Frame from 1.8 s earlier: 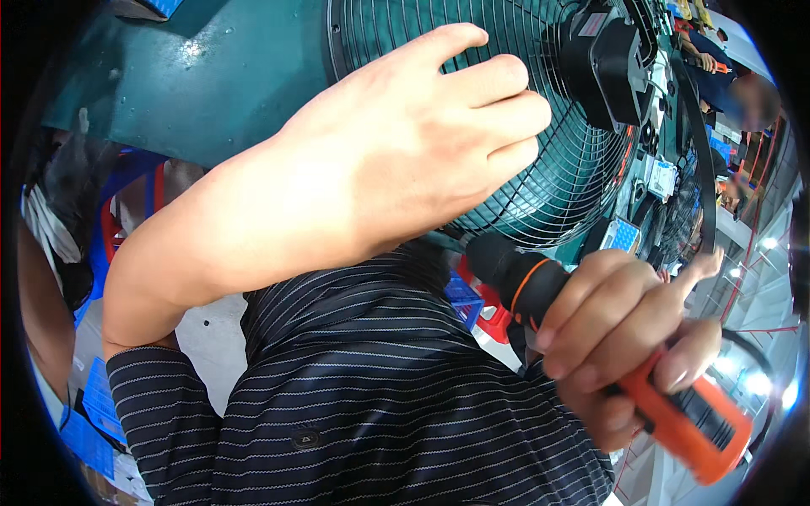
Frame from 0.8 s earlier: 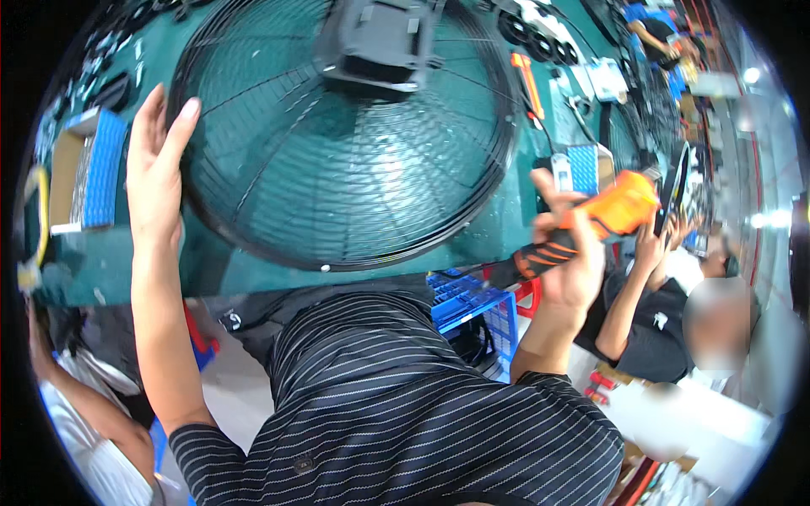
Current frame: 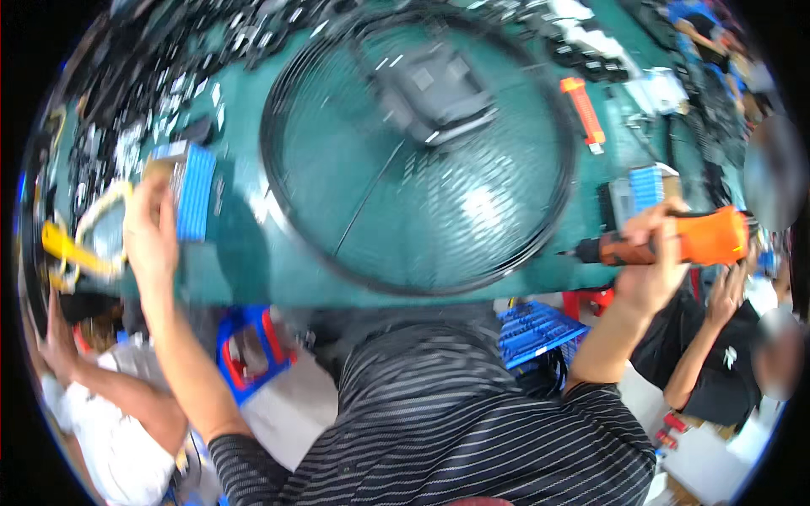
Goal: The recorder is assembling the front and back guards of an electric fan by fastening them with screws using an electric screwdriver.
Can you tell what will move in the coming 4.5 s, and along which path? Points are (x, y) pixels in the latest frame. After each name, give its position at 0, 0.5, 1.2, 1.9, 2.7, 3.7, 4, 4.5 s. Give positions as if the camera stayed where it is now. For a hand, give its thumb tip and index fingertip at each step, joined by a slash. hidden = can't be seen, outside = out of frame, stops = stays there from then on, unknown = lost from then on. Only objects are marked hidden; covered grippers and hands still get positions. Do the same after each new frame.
orange and black electric screwdriver: (658, 243) (643, 254) (658, 205) (591, 344) (402, 319) (389, 300) (356, 276) (332, 300)
small silver screw: hidden hidden hidden (277, 286) (360, 323) (340, 274) (318, 275) (311, 283)
left hand: (165, 193)/(161, 179) (181, 193)/(179, 192) (163, 193)/(162, 183) (273, 292)/(270, 282) (359, 328)/(357, 313) (375, 302)/(332, 318) (341, 283)/(342, 231) (341, 248)/(338, 227)
right hand: (664, 226)/(665, 200) (592, 252)/(622, 212) (621, 230)/(634, 186) (690, 408)/(732, 276) (434, 391)/(470, 250) (377, 389)/(352, 322) (352, 352)/(315, 270) (332, 382)/(275, 316)

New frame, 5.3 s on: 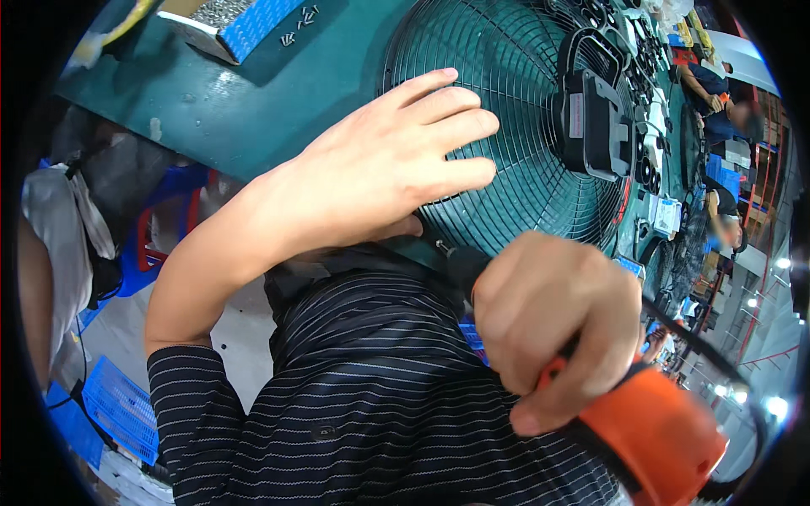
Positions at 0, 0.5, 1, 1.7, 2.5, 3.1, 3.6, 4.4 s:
orange and black electric screwdriver: (589, 367) (629, 313) (629, 256) (636, 321) (637, 367) (639, 376) (631, 360) (553, 364)
black round fan guard assembly with handle: (519, 126) (515, 136) (550, 160) stops
small silver screw: (439, 243) (414, 228) hidden hidden hidden hidden hidden hidden
small silver screw: hidden hidden hidden hidden (473, 315) (484, 314) (474, 329) (440, 261)
left hand: (412, 209)/(481, 170) (469, 27)/outside (427, 183)/(374, 103) (235, 4)/outside (462, 330)/(460, 322) (476, 320)/(467, 316) (466, 336)/(453, 331) (415, 280)/(385, 275)
right hand: (544, 428)/(546, 408) (633, 299)/(640, 277) (644, 234)/(634, 221) (639, 303)/(656, 293) (677, 394)/(692, 346) (680, 400)/(701, 365) (672, 380)/(682, 337) (528, 451)/(599, 406)

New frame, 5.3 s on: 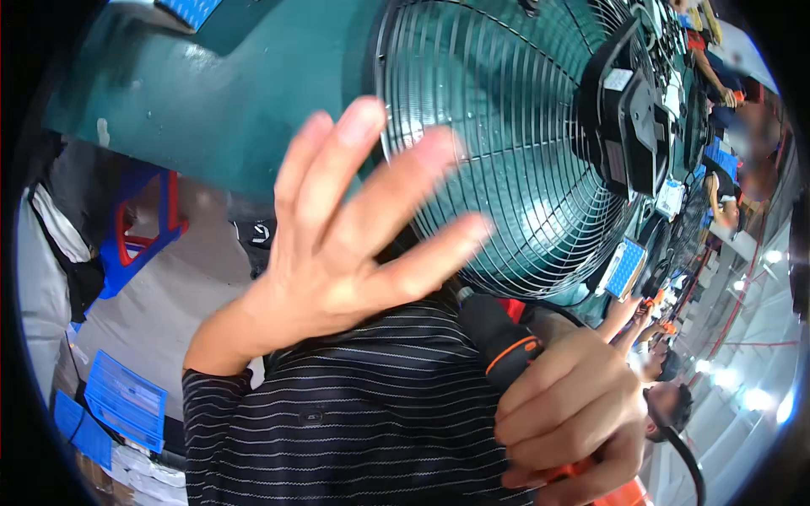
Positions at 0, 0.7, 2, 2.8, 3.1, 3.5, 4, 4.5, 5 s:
orange and black electric screwdriver: (557, 405) (560, 397) (629, 240) (634, 312) (639, 297) (651, 381) (634, 374) (636, 374) (621, 357)
black round fan guard assembly with handle: (519, 139) (519, 139) (561, 119) (565, 108) stops
small silver screw: hidden hidden hidden hidden hidden (489, 259) (472, 261) (471, 266) (442, 305)
left hand: (429, 248)/(452, 222) (410, 266)/(494, 204) (455, 146)/(377, 39) outside unknown
right hand: (537, 479)/(542, 469) (575, 486)/(545, 483) (638, 228)/(631, 209) (633, 293)/(653, 290) (642, 281)/(655, 271) (669, 403)/(692, 381) (661, 394)/(678, 361) (664, 394)/(678, 363) (658, 377)/(675, 336)

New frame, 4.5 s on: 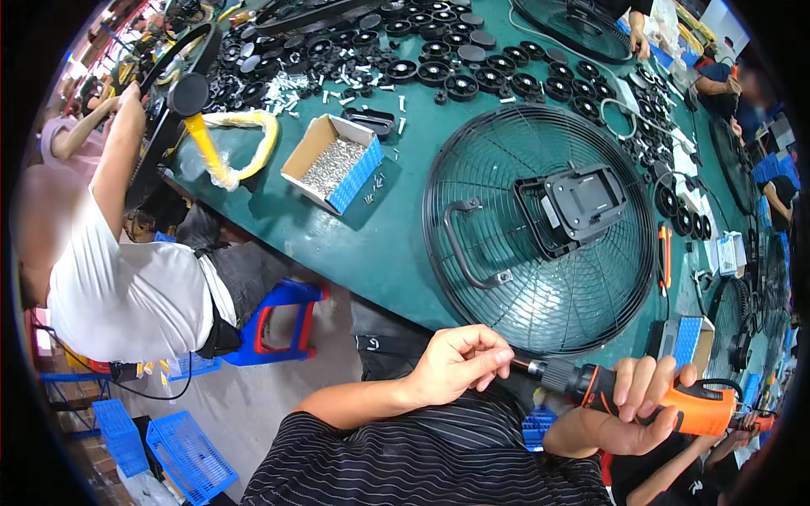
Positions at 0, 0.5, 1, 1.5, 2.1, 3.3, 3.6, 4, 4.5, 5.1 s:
orange and black electric screwdriver: (637, 397) (615, 385) (574, 388) (546, 377) (626, 379) (651, 392) (649, 393) (627, 393) (610, 386) (608, 392)
small silver screw: (511, 359) (492, 399) (509, 360) (503, 338) (420, 251) stops
small silver screw: hidden hidden hidden hidden hidden hidden hidden (485, 356) (477, 369) (488, 393)
left hand: (502, 356)/(508, 357) (493, 390)/(500, 383) (497, 361)/(476, 359) (458, 326)/(443, 285) (428, 294)/(469, 247) (320, 166)/(317, 165) (323, 152)/(325, 142) (477, 357)/(486, 349) (477, 365)/(485, 356) (486, 388)/(494, 383)
right hand: (679, 407)/(691, 372) (660, 391)/(668, 347) (547, 443)/(589, 398) (518, 419)/(543, 397) (650, 431)/(658, 409) (658, 446)/(690, 383) (641, 438)/(673, 381) (683, 421)/(706, 368) (661, 415)/(682, 364) (629, 439)/(657, 393)

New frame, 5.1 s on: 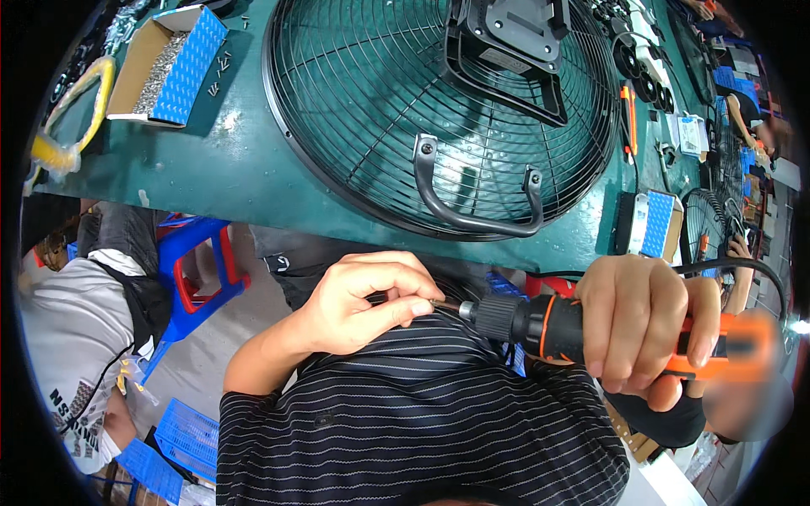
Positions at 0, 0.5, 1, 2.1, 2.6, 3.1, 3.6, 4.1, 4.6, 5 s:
orange and black electric screwdriver: (620, 333) (615, 325) (572, 336) (532, 286) (547, 319) (666, 289) (713, 285) (712, 363) (700, 338) (544, 191)
small silver screw: (433, 302) (437, 276) (443, 240) (392, 194) (404, 214) (422, 237) hidden hidden hidden hidden
small silver screw: hidden hidden hidden hidden hidden hidden hidden (406, 201) (417, 203) (383, 206)
left hand: (427, 308)/(437, 298) (435, 299)/(440, 287) (434, 243)/(412, 226) (406, 236)/(385, 170) (407, 245)/(392, 175) (166, 76)/(172, 72) (166, 70)/(167, 58) (327, 263)/(328, 246) (345, 255)/(353, 240) (315, 206)/(287, 191)
right hand: (652, 409)/(697, 351) (638, 405)/(685, 351) (547, 428)/(612, 403) (505, 395)/(576, 339) (514, 404)/(527, 394) (702, 372)/(735, 310) (748, 347)/(764, 224) unknown

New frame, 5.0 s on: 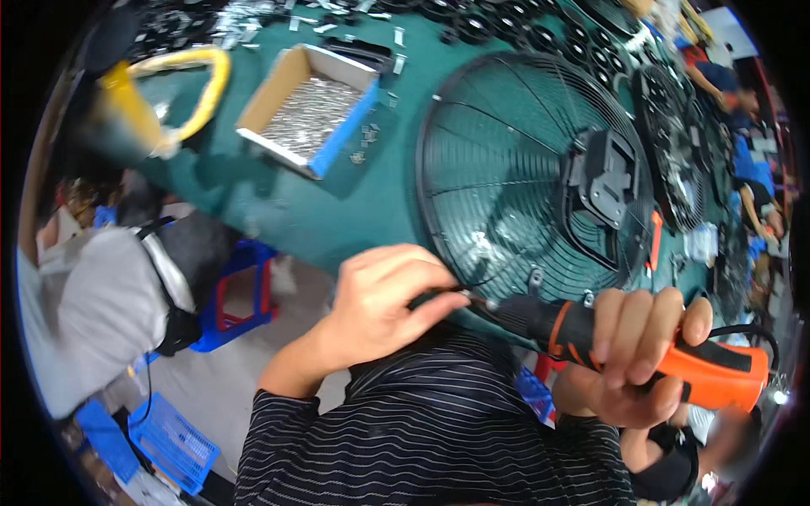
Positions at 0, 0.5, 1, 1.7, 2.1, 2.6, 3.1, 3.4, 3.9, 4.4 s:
orange and black electric screwdriver: (630, 344) (545, 260) (540, 243) (502, 225) (486, 224) (611, 284) (666, 410) (642, 397) (642, 378) (645, 336)
black round fan guard assembly with handle: (538, 187) (538, 187) (538, 187) (538, 187) (538, 187) (538, 187) (543, 189) (623, 152) (633, 147) hidden
small silver screw: (464, 293) (451, 256) (449, 266) (435, 234) (436, 236) (437, 233) hidden hidden hidden hidden
left hand: (453, 298)/(443, 285) (430, 251)/(389, 255) (431, 264)/(389, 261) (432, 265)/(392, 262) (442, 268)/(397, 257) (440, 261)/(393, 242) (569, 331)/(590, 317) (753, 220)/(757, 187) (778, 252)/(760, 214) unknown
right hand: (670, 405)/(698, 324) (569, 331)/(620, 248) (562, 284)/(614, 226) (509, 248)/(555, 175) (455, 276)/(498, 213) (685, 374)/(741, 237) (684, 418)/(698, 391) (655, 393)/(665, 373) (651, 370)/(660, 349) (653, 331)/(660, 307)

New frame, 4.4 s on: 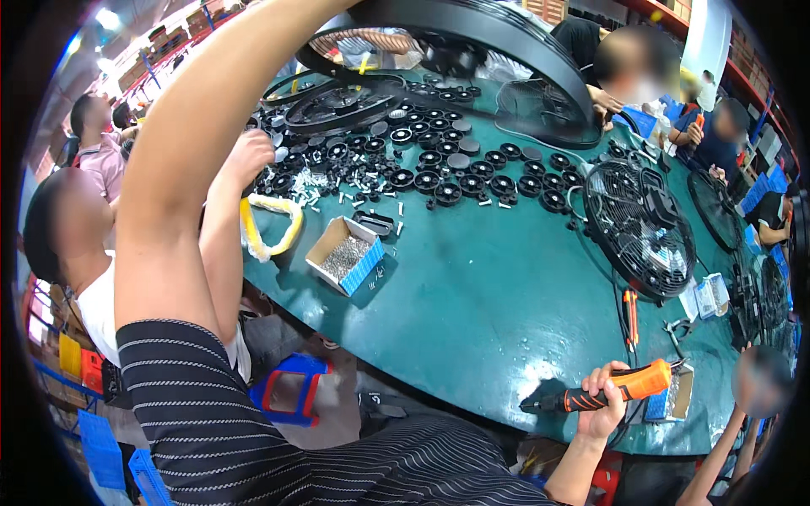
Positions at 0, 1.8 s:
orange and black electric screwdriver: (605, 391) (629, 396)
left hand: outside (428, 137)/(429, 112)
right hand: (610, 383)/(617, 362) (610, 407)/(638, 402)

